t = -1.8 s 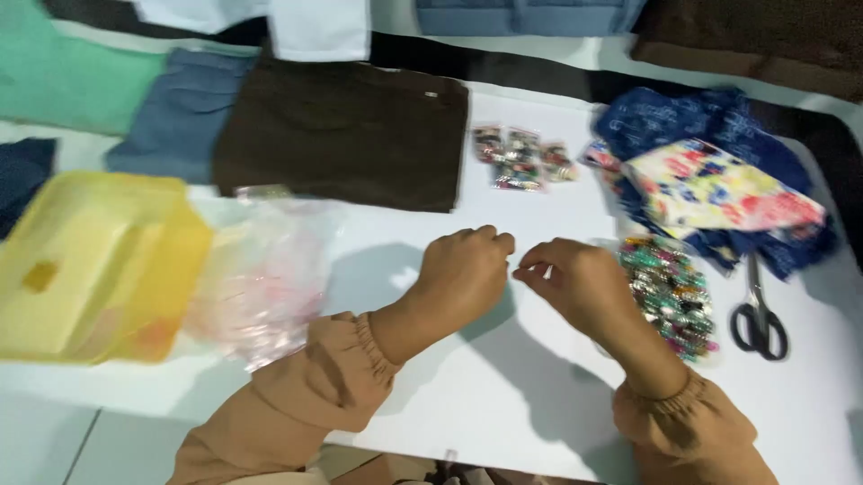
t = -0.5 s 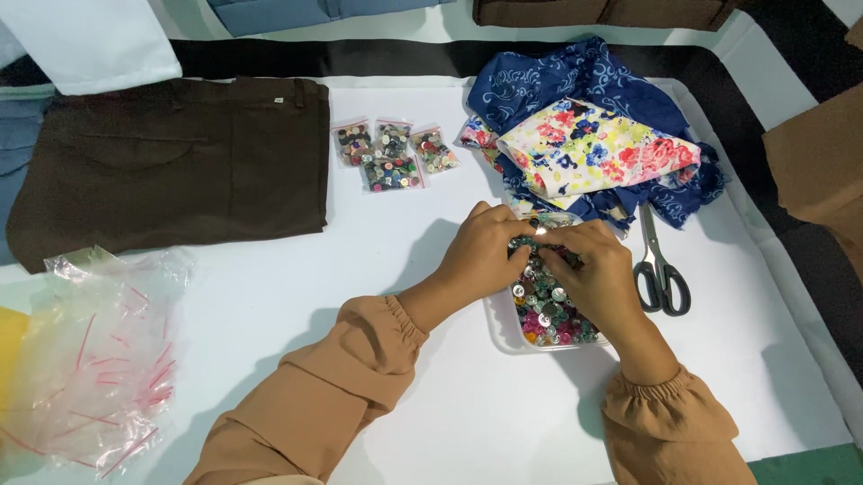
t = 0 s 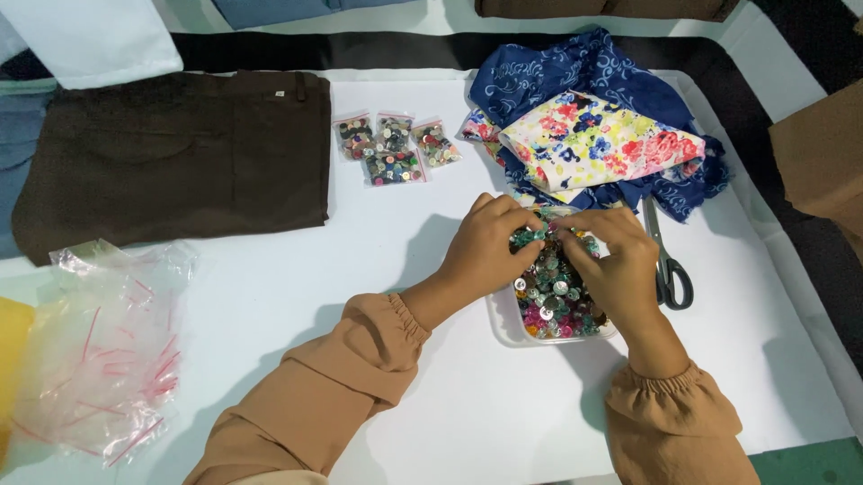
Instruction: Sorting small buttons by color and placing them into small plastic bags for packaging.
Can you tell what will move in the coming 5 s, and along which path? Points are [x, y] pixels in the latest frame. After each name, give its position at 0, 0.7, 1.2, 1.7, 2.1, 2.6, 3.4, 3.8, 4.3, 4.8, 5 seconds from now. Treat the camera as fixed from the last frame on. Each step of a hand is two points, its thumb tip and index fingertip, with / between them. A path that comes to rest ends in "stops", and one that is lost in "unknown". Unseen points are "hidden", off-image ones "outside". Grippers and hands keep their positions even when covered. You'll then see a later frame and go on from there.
teal button: [523, 238] [347, 272] [351, 270] [356, 262] [352, 260] stops
teal button: [553, 228] [365, 279] [360, 269] [366, 263] [362, 262] stops
teal button: hidden hidden hidden hidden hidden hidden [517, 242] [508, 248] [333, 279] [346, 269] [345, 269]
teal button: hidden hidden hidden hidden hidden hidden hidden [532, 225] [375, 283] [357, 269] [356, 268]
left hand: [536, 242]/[537, 228] [348, 284]/[344, 271] [343, 280]/[344, 269] [346, 274]/[344, 250] [427, 274]/[434, 248] [515, 255]/[512, 235] [518, 250]/[515, 237] [506, 263]/[506, 244] [334, 287]/[330, 275] [342, 280]/[340, 266] [341, 280]/[340, 260]
right hand: [563, 230]/[556, 222] [378, 287]/[367, 279] [371, 277]/[362, 268] [367, 272]/[358, 249] [492, 240]/[481, 222] [533, 244]/[522, 222] [536, 246]/[529, 222] [537, 231]/[530, 217] [382, 287]/[375, 279] [358, 277]/[358, 252] [357, 279]/[358, 250]

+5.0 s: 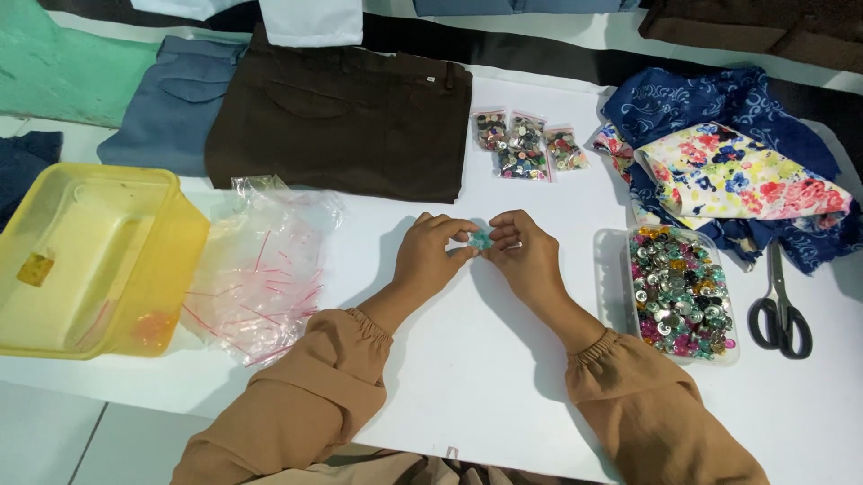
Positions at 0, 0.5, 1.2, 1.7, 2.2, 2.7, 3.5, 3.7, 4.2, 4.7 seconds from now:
teal button: hidden hidden hidden hidden hidden [682, 256] [469, 256] [470, 253] stops
teal button: hidden hidden hidden hidden hidden [700, 254] [493, 255] [488, 254] stops
left hand: [471, 252]/[475, 233] [480, 251]/[485, 221] [661, 257]/[670, 247] [672, 257]/[679, 251] [671, 261]/[686, 246] [677, 259]/[710, 240] [467, 261]/[475, 242] [469, 259]/[475, 237] [467, 258]/[474, 233] [497, 253]/[506, 235]
right hand: [487, 253]/[494, 227] [497, 253]/[500, 222] [726, 253]/[719, 241] [708, 271]/[702, 245] [696, 273]/[695, 254] [703, 269]/[707, 250] [492, 261]/[494, 251] [490, 261]/[491, 251] [488, 263]/[488, 248] [512, 253]/[511, 239]

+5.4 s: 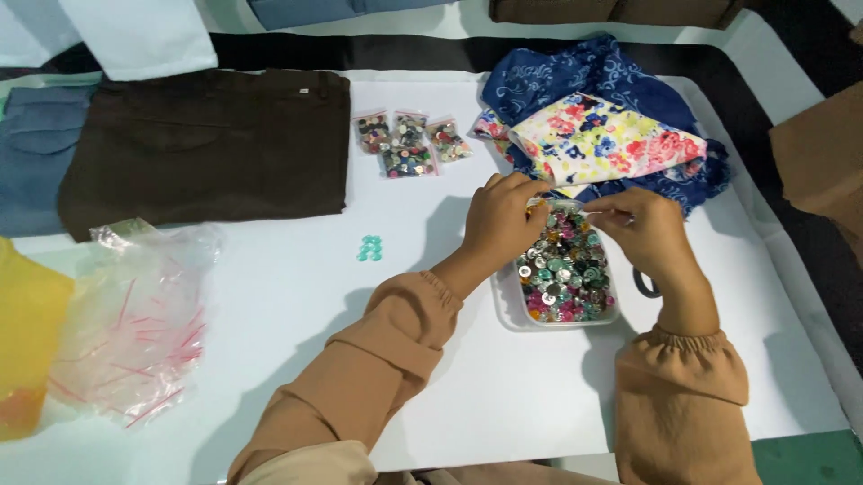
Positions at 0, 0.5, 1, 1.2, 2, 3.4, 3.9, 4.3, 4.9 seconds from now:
teal button: hidden hidden [560, 205] [535, 210] [368, 273] [363, 266] stops
teal button: hidden hidden [579, 207] [552, 204] [380, 272] [376, 265] stops
left hand: [544, 207]/[548, 189] [550, 207]/[548, 198] [560, 212]/[566, 200] [534, 218]/[542, 205] [359, 278]/[361, 272] [197, 303]/[187, 285] [97, 362]/[68, 324] [125, 338]/[112, 311] [103, 362]/[55, 342]
right hand: [595, 219]/[589, 205] [588, 223]/[584, 211] [579, 213]/[585, 202] [553, 204]/[563, 195] [381, 279]/[386, 269] [270, 331]/[272, 330] [138, 325]/[94, 315] [126, 317]/[122, 322] [119, 300]/[98, 305]

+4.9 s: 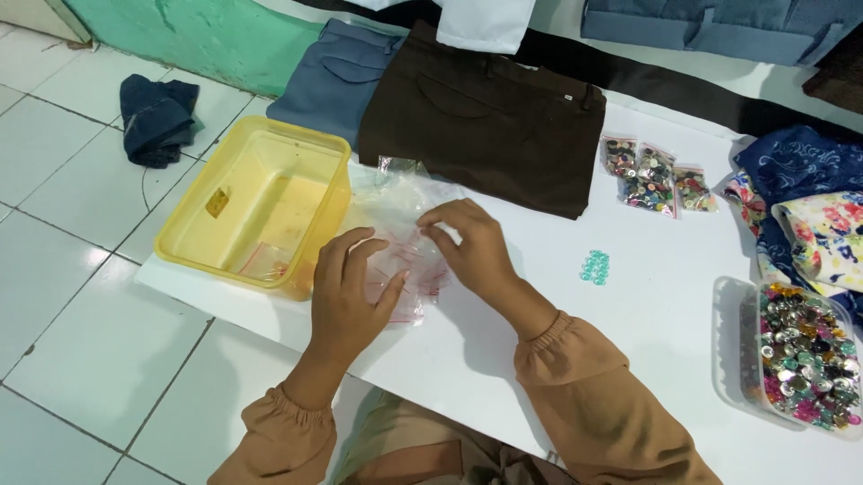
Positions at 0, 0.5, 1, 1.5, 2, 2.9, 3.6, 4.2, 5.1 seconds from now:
small clear zip bag: [422, 245] [511, 241] [621, 245] [604, 259] [601, 263] [596, 262] [590, 251] stops
left hand: [403, 271]/[386, 241] [510, 251]/[511, 229] [618, 242]/[618, 242] [585, 252]/[589, 253] [618, 287]/[619, 251] [596, 274]/[620, 239] [603, 268]/[607, 229] [609, 267]/[603, 230] [615, 275]/[610, 234]
right hand: [427, 226]/[419, 225] [531, 238]/[527, 200] [644, 238]/[646, 209] [627, 258]/[626, 248] [614, 270]/[618, 254] [603, 272]/[603, 254] [627, 261]/[621, 249] [610, 281]/[605, 269] [617, 251]/[624, 236]

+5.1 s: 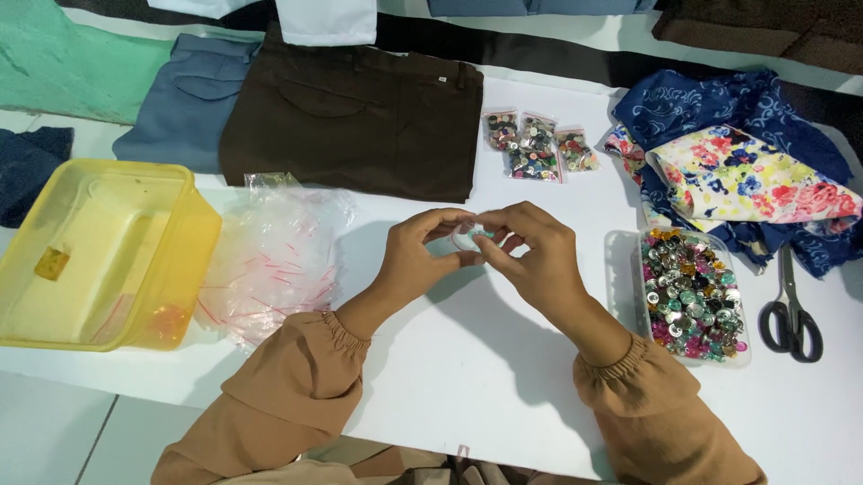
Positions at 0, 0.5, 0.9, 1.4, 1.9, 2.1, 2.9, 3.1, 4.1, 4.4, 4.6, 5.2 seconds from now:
right hand: [474, 236]/[476, 220] [504, 245]/[495, 237] [505, 250]/[502, 239] [502, 246]/[499, 234] [498, 235]/[499, 220] [483, 236]/[483, 221] [501, 237]/[491, 218] [502, 236]/[490, 220] [475, 238]/[470, 219] [496, 222]/[493, 209] [477, 228]/[476, 210] [489, 250]/[483, 226]

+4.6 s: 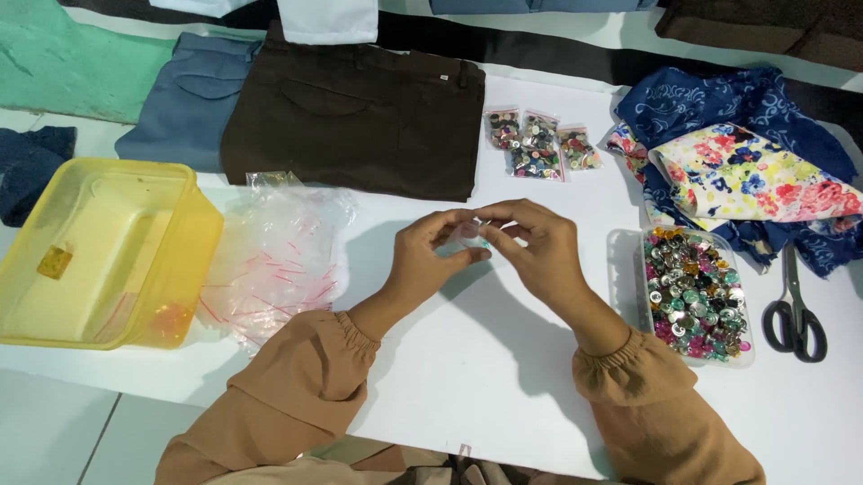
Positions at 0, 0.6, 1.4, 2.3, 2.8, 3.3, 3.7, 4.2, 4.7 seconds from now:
small clear zip bag: [461, 237] [455, 235] [452, 235] [473, 245] [473, 255] [411, 292] [242, 339] [80, 276] [160, 295]
left hand: [490, 253]/[474, 217] [482, 247]/[466, 211] [479, 246]/[464, 212] [468, 233]/[468, 193] [476, 230]/[486, 228] [405, 257]/[408, 262] [228, 313]/[239, 308] [33, 283]/[35, 291] [115, 299]/[116, 293]
right hand: [477, 227]/[476, 210] [490, 250]/[484, 226] [492, 244]/[486, 234] [493, 244]/[482, 236] [493, 233]/[492, 214] [402, 298]/[403, 260] [260, 341]/[271, 333] [117, 250]/[116, 253] [167, 261]/[175, 266]

